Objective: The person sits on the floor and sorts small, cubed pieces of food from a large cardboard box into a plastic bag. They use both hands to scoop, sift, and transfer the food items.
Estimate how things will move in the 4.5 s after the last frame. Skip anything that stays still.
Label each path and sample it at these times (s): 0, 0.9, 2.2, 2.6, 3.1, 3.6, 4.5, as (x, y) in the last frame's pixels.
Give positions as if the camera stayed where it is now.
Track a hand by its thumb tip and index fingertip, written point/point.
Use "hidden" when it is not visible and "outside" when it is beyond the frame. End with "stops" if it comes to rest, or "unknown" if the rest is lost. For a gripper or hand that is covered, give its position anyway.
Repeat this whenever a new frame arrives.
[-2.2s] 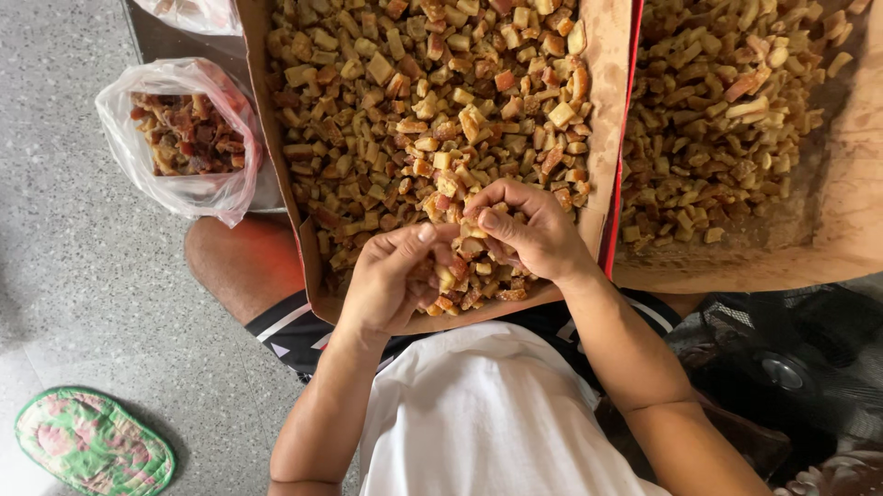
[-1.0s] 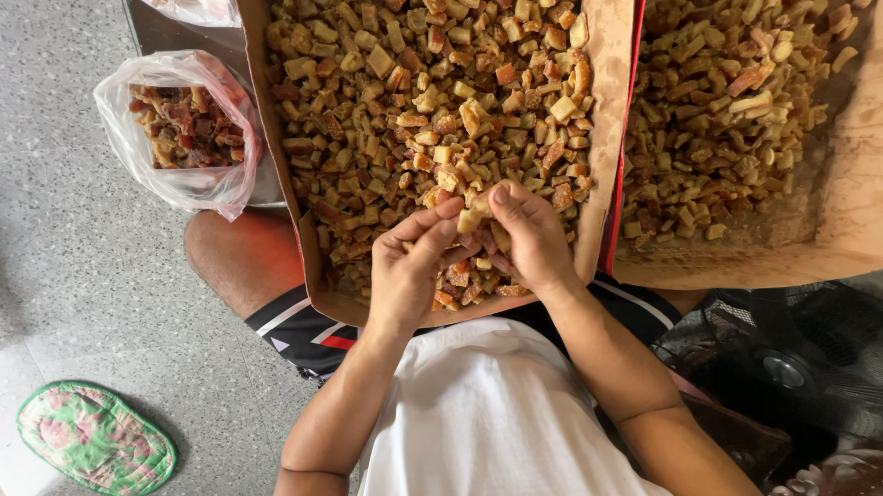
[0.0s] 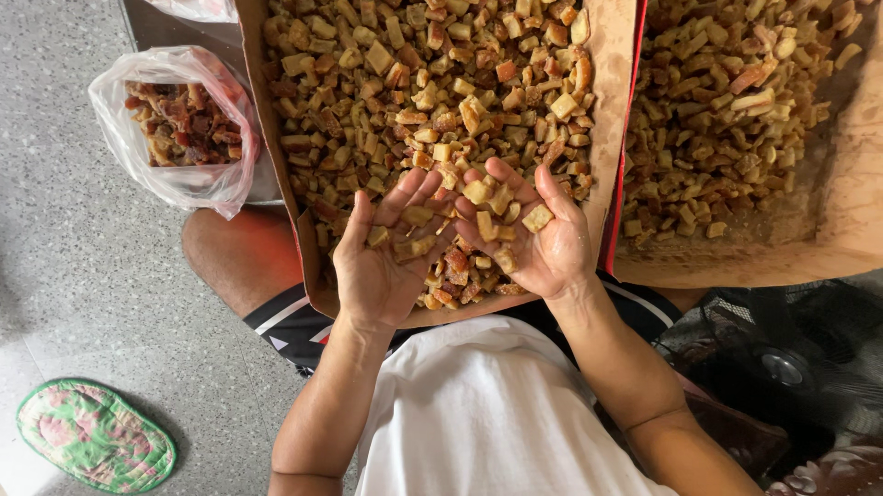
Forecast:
handful of fried food cubes: (469, 220) (652, 172) hidden hidden hidden hidden hidden
handful of fried food cubes: hidden hidden (442, 207) (446, 218) (452, 224) (455, 226) (455, 234)
left hand: (355, 195)/(418, 174) (404, 209)/(398, 185) (433, 194)/(426, 179) (397, 210)/(416, 181) (379, 212)/(422, 189) (383, 211)/(423, 193) (418, 235)/(429, 211)
right hand: (548, 165)/(494, 161) (696, 132)/(673, 143) (453, 223)/(447, 180) (496, 197)/(476, 183) (529, 179)/(480, 179) (529, 186)/(484, 186) (511, 198)/(462, 205)

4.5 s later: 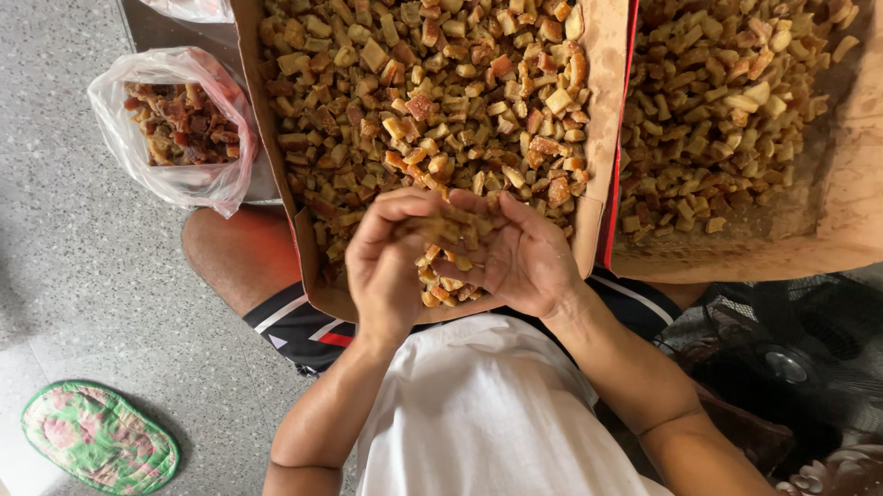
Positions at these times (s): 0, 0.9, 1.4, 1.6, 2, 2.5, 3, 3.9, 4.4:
handful of fried food cubes: (455, 230) (516, 212) (531, 209) (663, 157) hidden hidden hidden hidden hidden
small fried food piece: hidden (436, 248) (434, 245) (441, 235) (443, 187) outside hidden hidden hidden
handful of fried food cubes: hidden hidden hidden hidden hidden hidden hidden (431, 182) (462, 213)
left hand: (418, 232)/(428, 207) (433, 257)/(437, 232) (428, 254)/(439, 231) (436, 248)/(442, 224) (437, 204)/(437, 183) outside outside (412, 177)/(411, 153) (393, 198)/(417, 178)
right hand: (511, 195)/(461, 202) (545, 176)/(511, 169) (566, 177)/(532, 173) (705, 133)/(678, 136) (699, 125)/(736, 90) (456, 165)/(452, 128) (429, 185)/(454, 100) (430, 203)/(433, 158) (524, 164)/(473, 171)

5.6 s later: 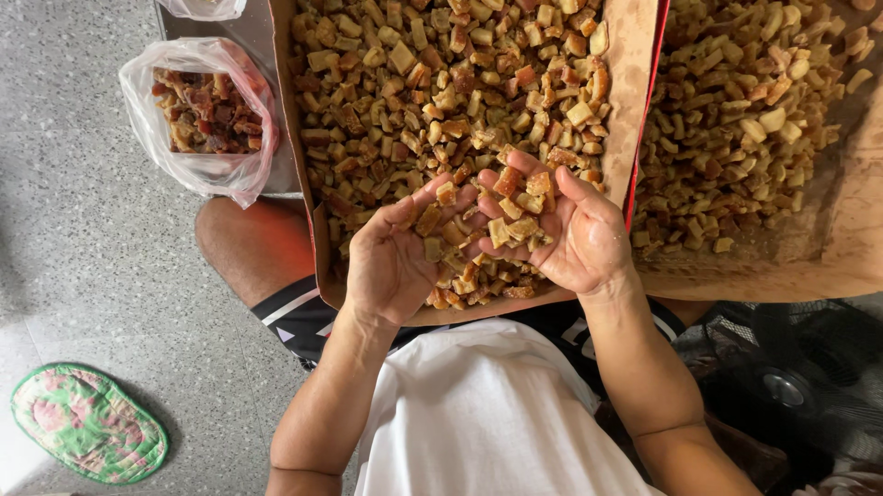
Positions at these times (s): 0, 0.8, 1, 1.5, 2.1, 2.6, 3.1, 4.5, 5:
handful of fried food cubes: (490, 218) (485, 217) (485, 219) (503, 220) (489, 227) (482, 237) (507, 237) hidden hidden
handful of fried food cubes: hidden hidden hidden hidden hidden hidden hidden (462, 195) (476, 215)
left hand: (402, 201)/(448, 175) (400, 193)/(428, 173) (401, 198)/(426, 179) (512, 271)/(503, 253) (457, 229)/(459, 246) (476, 242)/(475, 243) (531, 282)/(541, 249) (434, 182)/(446, 153) (394, 190)/(433, 166)
right hand: (571, 169)/(514, 156) (582, 170)/(517, 162) (577, 175)/(511, 166) (570, 189)/(509, 171) (546, 199)/(497, 191) (508, 207)/(471, 212) (519, 192)/(500, 196) (467, 222)/(464, 181) (552, 174)/(500, 170)

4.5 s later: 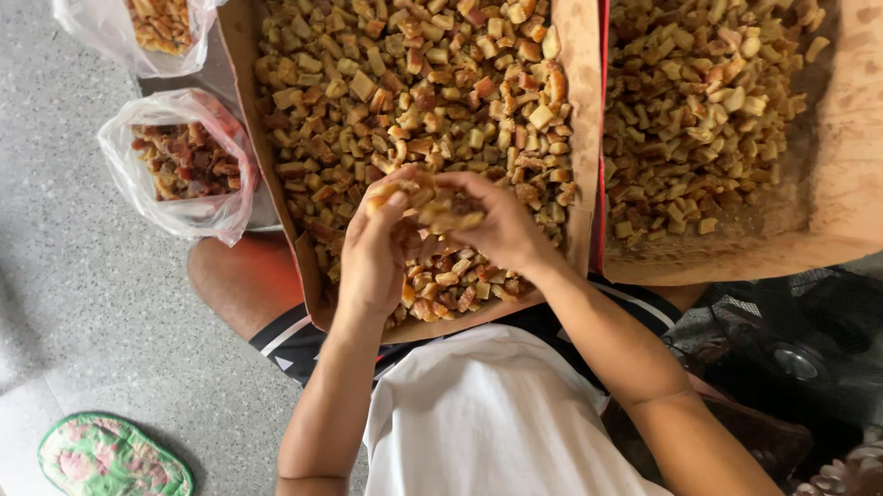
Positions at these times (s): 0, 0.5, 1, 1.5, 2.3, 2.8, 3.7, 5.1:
handful of fried food cubes: (430, 207) (444, 224) (447, 240) (442, 236) (454, 250) (558, 187) hidden hidden
left hand: (397, 198)/(409, 168) (360, 209)/(397, 183) (371, 224)/(416, 206) (369, 224)/(407, 192) (423, 256)/(449, 232) (420, 252)/(432, 235) (425, 187)/(404, 143) (382, 220)/(417, 197)
right hand: (439, 232)/(433, 193) (513, 176)/(463, 178) (496, 202)/(456, 194) (516, 208)/(463, 186) (473, 210)/(442, 209) (563, 178)/(562, 168) (457, 120)/(481, 73) (516, 201)/(470, 172)

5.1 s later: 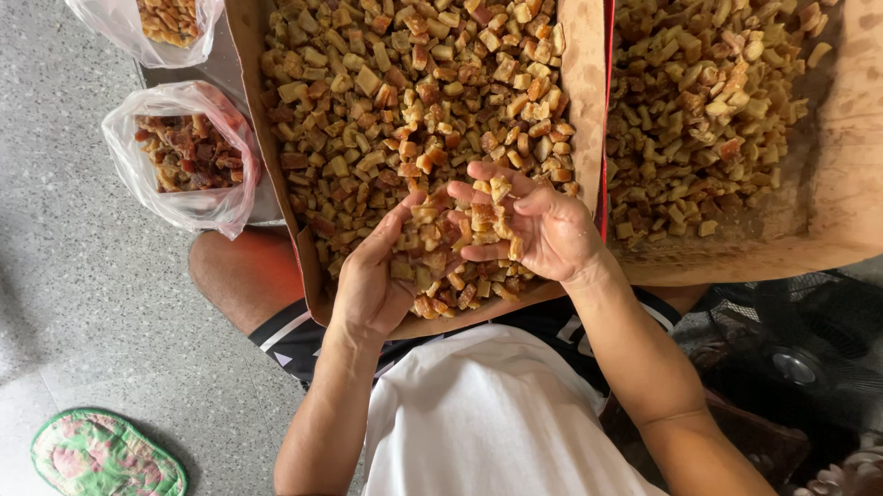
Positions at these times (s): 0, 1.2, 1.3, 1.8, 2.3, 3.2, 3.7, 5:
handful of fried food cubes: (462, 231) (436, 243) (410, 248) (438, 245) (590, 209) hidden hidden hidden
small clump of fried food cubes: hidden hidden hidden hidden hidden (450, 241) (444, 245) (468, 263)
left hand: (388, 215)/(423, 193) (386, 206)/(425, 197) (377, 205)/(414, 192) (403, 249)/(412, 220) (441, 216)/(445, 192) (443, 256)/(436, 226) (416, 245)/(436, 221) (439, 258)/(447, 238)
right hand: (523, 199)/(477, 168) (501, 191)/(471, 177) (503, 185)/(483, 166) (476, 208)/(442, 215) (606, 167)/(593, 171) (520, 214)/(518, 192) (570, 207)/(544, 188) (502, 252)/(476, 242)

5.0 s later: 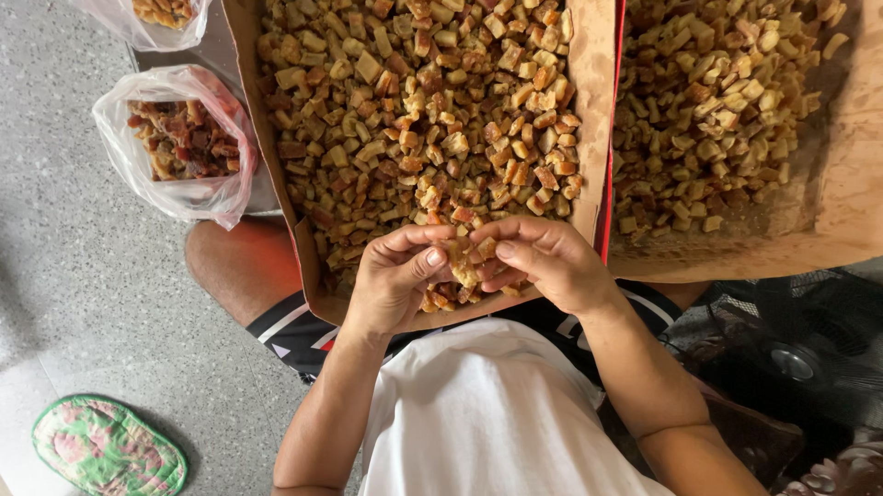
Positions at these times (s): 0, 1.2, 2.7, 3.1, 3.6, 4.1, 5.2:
small clump of fried food cubes: (466, 259) (455, 244) hidden hidden hidden hidden hidden
handful of fried food cubes: hidden hidden hidden (439, 211) (454, 223) (466, 232) (476, 224)
left hand: (437, 253)/(445, 233) (429, 246)/(447, 213) (451, 247)/(421, 203) (442, 198)/(433, 186) (396, 206)/(427, 184) (391, 217)/(439, 196) (425, 246)/(462, 205)
right hand: (502, 247)/(475, 237) (534, 245)/(512, 219) (481, 273)/(482, 199) (439, 214)/(422, 174) (506, 208)/(473, 170) (533, 218)/(487, 176) (510, 194)/(471, 196)

